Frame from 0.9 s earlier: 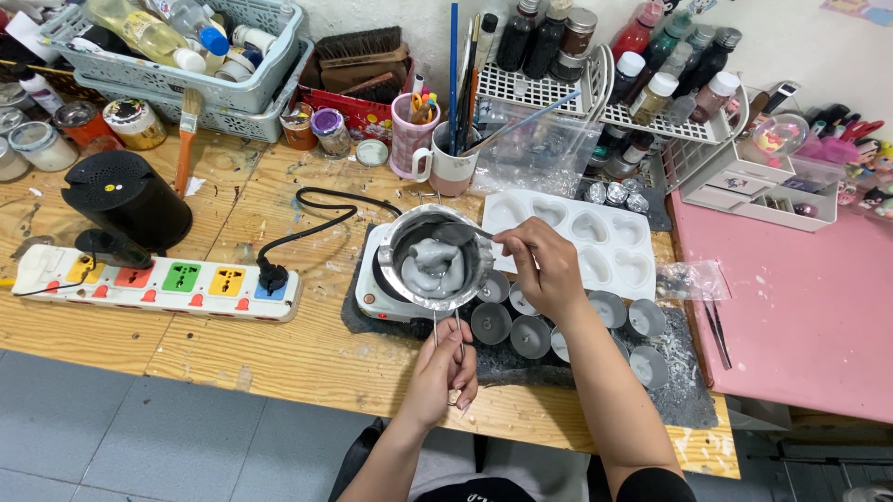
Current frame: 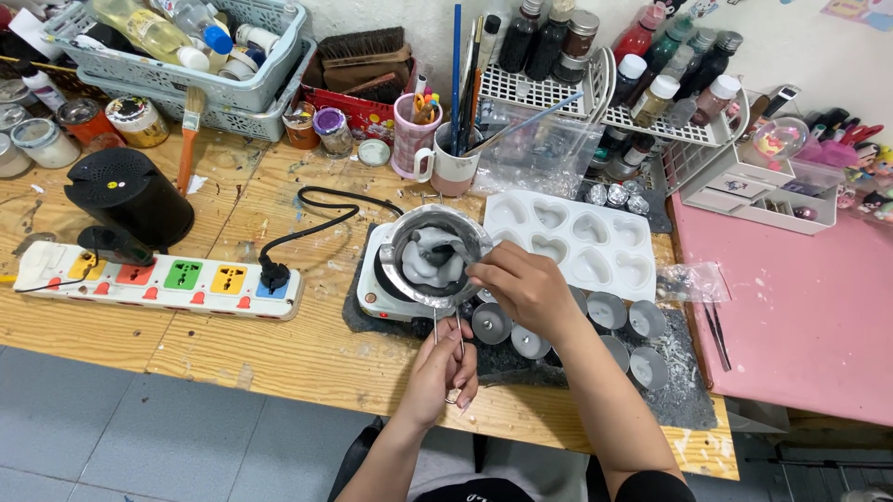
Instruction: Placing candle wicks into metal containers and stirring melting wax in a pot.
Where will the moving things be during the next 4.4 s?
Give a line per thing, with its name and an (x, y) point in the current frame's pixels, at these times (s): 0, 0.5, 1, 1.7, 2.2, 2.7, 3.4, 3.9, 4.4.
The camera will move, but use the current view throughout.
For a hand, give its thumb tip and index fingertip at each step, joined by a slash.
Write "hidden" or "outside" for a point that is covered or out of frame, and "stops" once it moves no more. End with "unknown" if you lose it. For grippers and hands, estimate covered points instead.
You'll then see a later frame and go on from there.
dark stirring spoon: (459, 261) (444, 265) (456, 271) (464, 256) (442, 274) (441, 277) (440, 264) (458, 254) (460, 261)
right hand: (473, 280)/(473, 271) (468, 280)/(464, 271) (475, 274)/(469, 266) (487, 238)/(479, 246) (455, 289)/(451, 277) (449, 291)/(444, 276) (452, 280)/(448, 270) (491, 238)/(478, 245) (472, 269)/(472, 262)

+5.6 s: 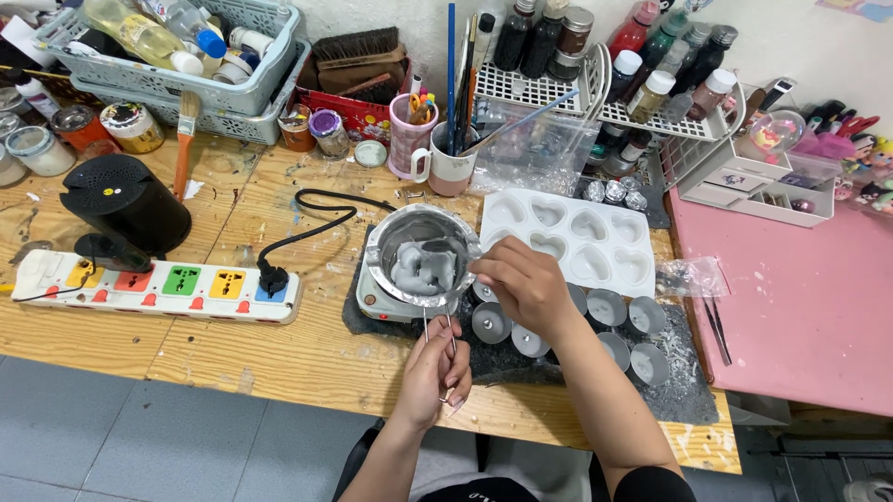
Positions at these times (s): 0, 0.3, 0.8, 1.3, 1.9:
dark stirring spoon: (460, 258) (463, 252) (460, 247) (444, 261) (426, 276)
right hand: (473, 272)/(474, 264) (480, 253)/(477, 252) (491, 250)/(484, 252) (460, 273)/(458, 268) (445, 292)/(441, 281)

